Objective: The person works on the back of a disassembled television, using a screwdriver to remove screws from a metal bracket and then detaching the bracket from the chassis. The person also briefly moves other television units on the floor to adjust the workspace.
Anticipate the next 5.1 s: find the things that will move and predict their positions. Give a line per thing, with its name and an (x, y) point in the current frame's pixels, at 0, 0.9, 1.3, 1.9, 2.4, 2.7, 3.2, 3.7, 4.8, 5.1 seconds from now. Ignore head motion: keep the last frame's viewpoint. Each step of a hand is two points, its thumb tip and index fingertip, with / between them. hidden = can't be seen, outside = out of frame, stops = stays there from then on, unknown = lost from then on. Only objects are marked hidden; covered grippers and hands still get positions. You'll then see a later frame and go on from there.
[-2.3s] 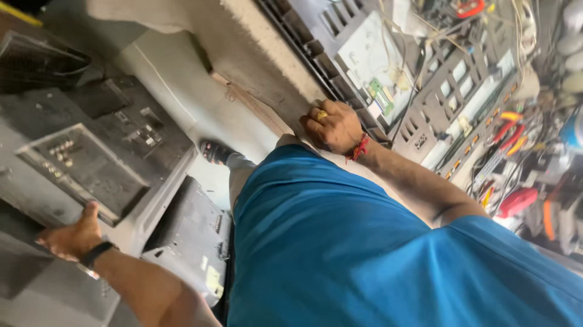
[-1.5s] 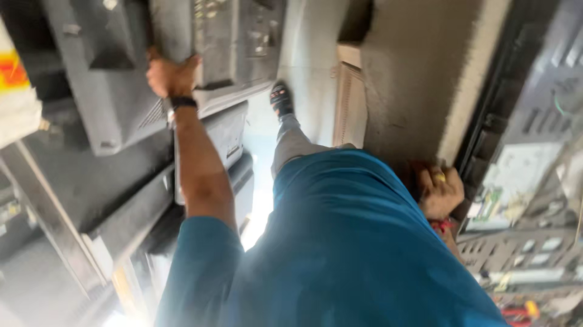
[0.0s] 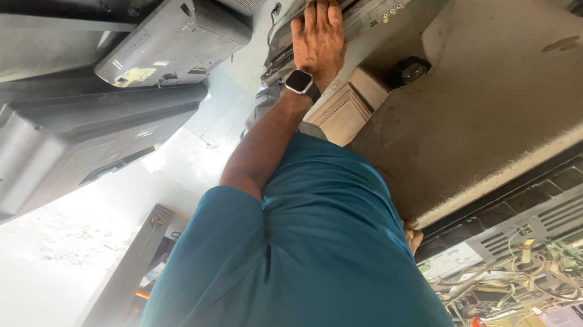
dusty black television: (351, 18) (359, 32) (360, 27) (360, 20) (359, 18) (359, 16) (361, 21) (368, 22) (363, 23) (360, 28)
left hand: (342, 42)/(332, 2) (348, 56)/(339, 11) (348, 55)/(337, 8) (345, 51)/(333, 1) (343, 49)/outside (344, 48)/outside (347, 45)/outside (338, 40)/outside (346, 49)/(337, 2) (345, 50)/(335, 5)
right hand: (402, 218)/(407, 213) (400, 217)/(404, 214) (401, 217)/(404, 213) (398, 217)/(401, 215) (399, 219)/(401, 217) (402, 219)/(403, 217) (406, 217)/(408, 216) (408, 218)/(408, 217) (403, 221)/(402, 222) (400, 221)/(399, 222)

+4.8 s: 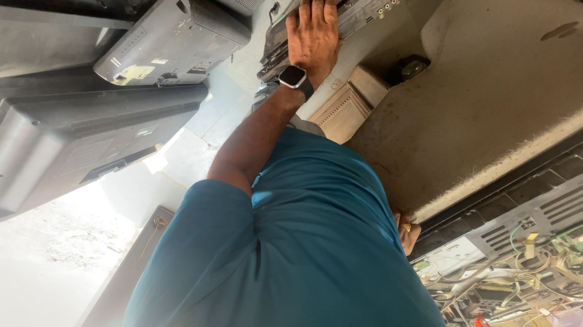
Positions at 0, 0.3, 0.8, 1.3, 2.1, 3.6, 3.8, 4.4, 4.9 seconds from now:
dusty black television: (355, 14) (352, 19) (341, 19) (339, 19) (339, 9) outside outside outside outside
left hand: (340, 41)/outside (339, 42)/outside (331, 38)/outside (330, 38)/outside (312, 31)/outside outside outside outside outside
right hand: (402, 216)/(401, 217) (398, 217)/(398, 218) (394, 217)/(392, 219) (390, 218)/(388, 220) (367, 222)/(370, 218) (382, 215)/(383, 213) (385, 213)/(387, 212) (389, 210)/(390, 208) (389, 210)/(391, 209)

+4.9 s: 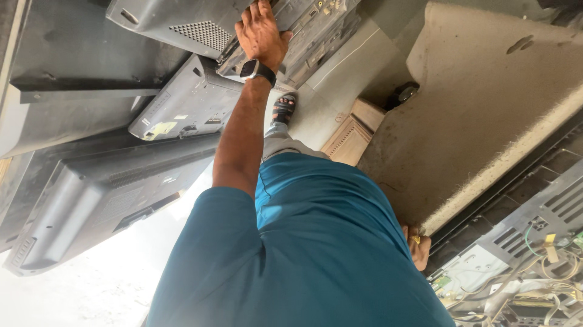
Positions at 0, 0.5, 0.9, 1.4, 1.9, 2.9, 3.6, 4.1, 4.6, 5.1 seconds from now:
dusty black television: (314, 29) (312, 33) (314, 35) (338, 30) (332, 34) (311, 22) (302, 19) (294, 5) (308, 11) (308, 11)
left hand: (291, 32)/outside (291, 31)/outside (300, 46)/(272, 12) (313, 73)/(293, 21) (309, 68)/(289, 16) (284, 40)/outside (268, 24)/outside (258, 45)/outside (401, 73)/(427, 34) outside
right hand: (410, 230)/(411, 228) (409, 231)/(411, 227) (398, 230)/(401, 228) (392, 221)/(398, 220) (389, 221)/(394, 220) (389, 222)/(395, 223) (391, 224)/(393, 225) (394, 228)/(395, 228) (394, 225)/(404, 217) (494, 252)/(498, 243)

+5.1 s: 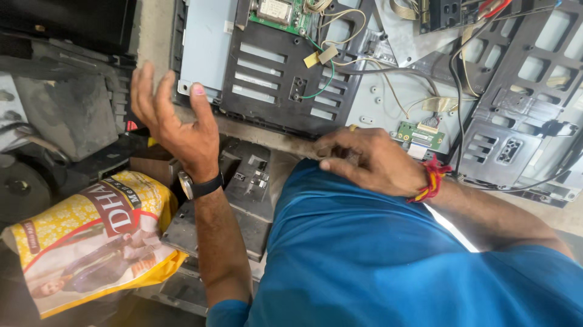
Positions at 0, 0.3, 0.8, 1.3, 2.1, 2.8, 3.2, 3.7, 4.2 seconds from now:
left hand: (196, 87)/(172, 74) (215, 53)/(199, 39) (251, 40)/outside (222, 42)/outside (172, 42)/(158, 13) (169, 51)/(157, 30) (158, 64)/(156, 51) (150, 67)/(149, 62) (139, 61)/(149, 81)
right hand: (325, 168)/(318, 147) (338, 138)/(342, 121) (345, 139)/(382, 126) (349, 146)/(389, 124) (338, 145)/(380, 128) (498, 156)/(527, 144) outside outside/(569, 194) outside/(572, 182)

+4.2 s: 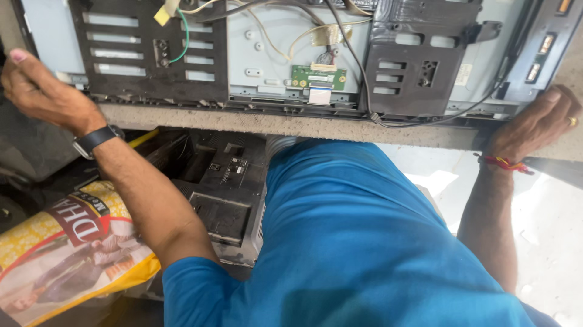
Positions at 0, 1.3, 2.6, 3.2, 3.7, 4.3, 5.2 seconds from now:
disassembled television chassis: (291, 36) outside outside (484, 121) stops
black power cord with red plug: (367, 95) (367, 95) (367, 95) (367, 95) (345, 123) (346, 129) (241, 102)
left hand: (12, 55)/(44, 77) (20, 68)/(34, 68) outside (190, 122)/(153, 124) (427, 119)/(425, 114) (435, 125)/(425, 101) (277, 90)/(281, 76)
right hand: (553, 102)/(541, 94) (532, 98)/(533, 85) (495, 125)/(471, 121) (553, 70)/(540, 102) (543, 69)/(538, 96) (545, 61)/(531, 93) (548, 58)/(541, 85)

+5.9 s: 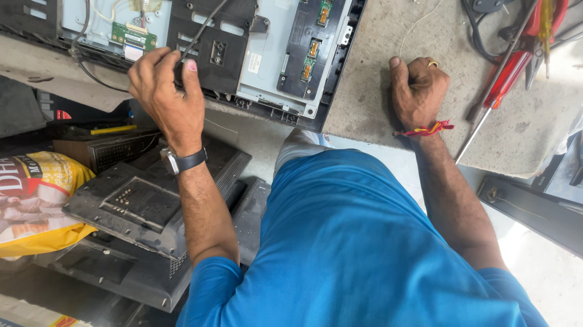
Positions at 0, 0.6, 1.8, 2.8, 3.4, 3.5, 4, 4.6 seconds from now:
red-handled screwdriver: (490, 104) (490, 104) (533, 114) (492, 44) (413, 73) (391, 77) (371, 80) (274, 97)
black power cord with red plug: (76, 50) (70, 48) (143, 93) stops
left hand: (193, 62)/(180, 55) (194, 42)/(190, 43) (326, 100)/(272, 48) (261, 261)/(113, 260) (222, 256)/(63, 291) (212, 240)/(54, 268) (201, 131)/(146, 122) (319, 113)/(307, 84)
right hand: (396, 61)/(410, 86) (395, 67)/(403, 87) outside/(562, 96) (530, 45)/(507, 48) (453, 78)/(459, 51) (422, 75)/(446, 46) (402, 76)/(437, 45) (326, 115)/(322, 56)

